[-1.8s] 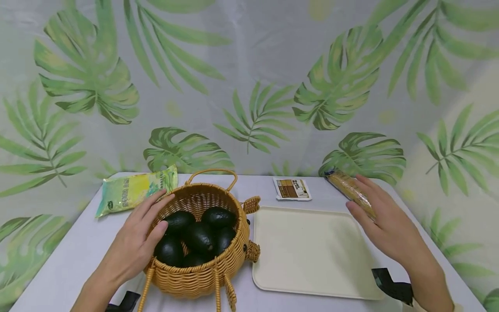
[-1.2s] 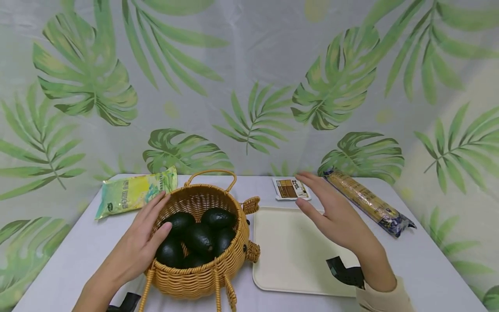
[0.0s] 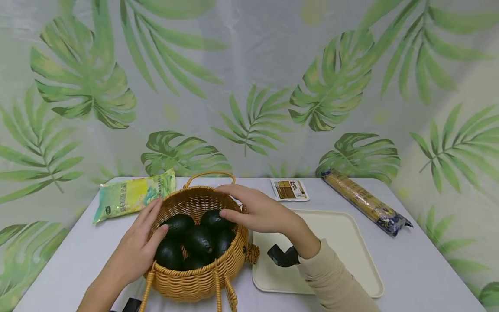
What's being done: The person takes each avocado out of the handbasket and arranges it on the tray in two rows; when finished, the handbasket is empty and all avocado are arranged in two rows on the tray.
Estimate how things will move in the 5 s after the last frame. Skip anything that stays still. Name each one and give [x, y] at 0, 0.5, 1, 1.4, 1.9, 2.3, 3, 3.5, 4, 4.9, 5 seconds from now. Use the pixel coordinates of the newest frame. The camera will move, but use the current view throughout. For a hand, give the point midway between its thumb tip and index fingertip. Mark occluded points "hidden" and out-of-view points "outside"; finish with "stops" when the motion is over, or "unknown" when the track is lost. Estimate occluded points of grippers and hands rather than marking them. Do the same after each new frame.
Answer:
dark green avocado: [199, 240] [199, 240] [199, 240] [199, 240] [199, 240] [197, 241] [196, 239] [196, 239] [194, 238] [200, 230] [201, 229]
right hand: [221, 201] [203, 213] [189, 225] [188, 231] [193, 239] [196, 240] [198, 242] [199, 241] [194, 239] [199, 229] [200, 228]

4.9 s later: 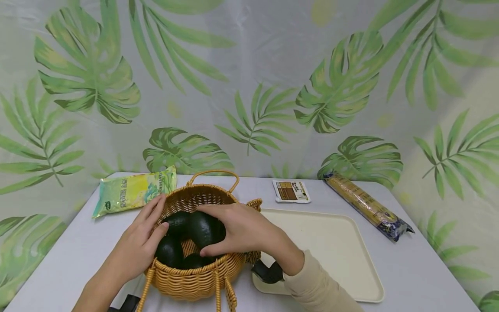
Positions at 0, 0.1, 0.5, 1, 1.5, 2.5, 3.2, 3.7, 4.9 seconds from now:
dark green avocado: [203, 230] [204, 229] [212, 225] [220, 221] [229, 220] [250, 212] [265, 202] [271, 201] [281, 210]
right hand: [201, 228] [203, 227] [210, 224] [220, 222] [229, 222] [253, 215] [265, 204] [271, 201] [280, 208]

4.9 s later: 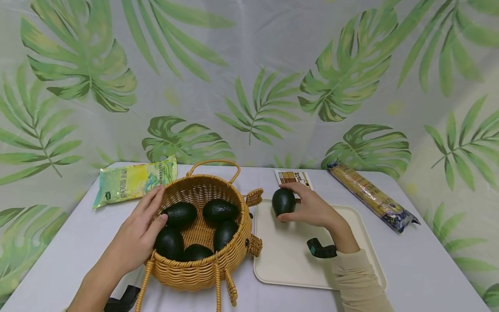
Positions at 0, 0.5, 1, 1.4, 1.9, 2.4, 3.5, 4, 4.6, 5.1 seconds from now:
dark green avocado: [283, 203] [285, 208] [284, 208] [285, 209] [290, 209] [297, 209] [291, 211] stops
right hand: [282, 201] [282, 205] [280, 205] [280, 205] [281, 202] [286, 201] [285, 207] [287, 205] [287, 183] [268, 178]

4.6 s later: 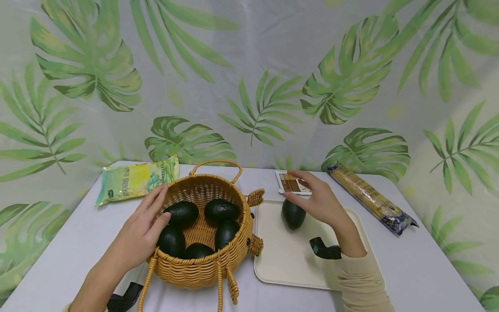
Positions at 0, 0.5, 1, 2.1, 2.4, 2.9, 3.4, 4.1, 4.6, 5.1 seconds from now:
right hand: [288, 183] [270, 179] [246, 186] [199, 220] [193, 227] [193, 241] [197, 249] [200, 252] [200, 253] [200, 248]

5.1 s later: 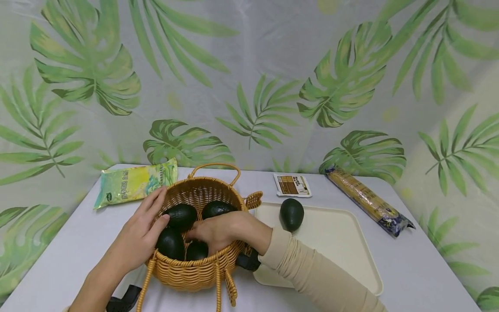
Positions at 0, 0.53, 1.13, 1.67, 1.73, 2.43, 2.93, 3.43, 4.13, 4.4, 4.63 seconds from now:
dark green avocado: [197, 251] [196, 251] [195, 250] [191, 243] [191, 243] [188, 231] [196, 227] [212, 225] [234, 222] [244, 219] [256, 215]
right hand: [198, 251] [199, 253] [195, 253] [190, 241] [190, 240] [187, 226] [196, 221] [211, 219] [235, 218] [245, 216] [255, 213]

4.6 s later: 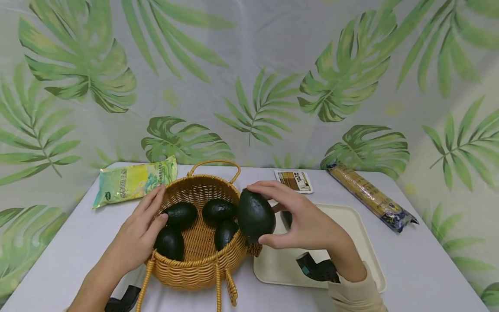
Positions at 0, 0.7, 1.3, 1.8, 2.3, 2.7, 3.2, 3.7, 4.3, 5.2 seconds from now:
dark green avocado: [257, 215] [295, 202] [315, 199] [322, 203] [318, 211] [317, 213] [317, 214] stops
right hand: [256, 213] [296, 197] [314, 194] [321, 197] [316, 204] [315, 205] [314, 206] [316, 200] [309, 183] [258, 184]

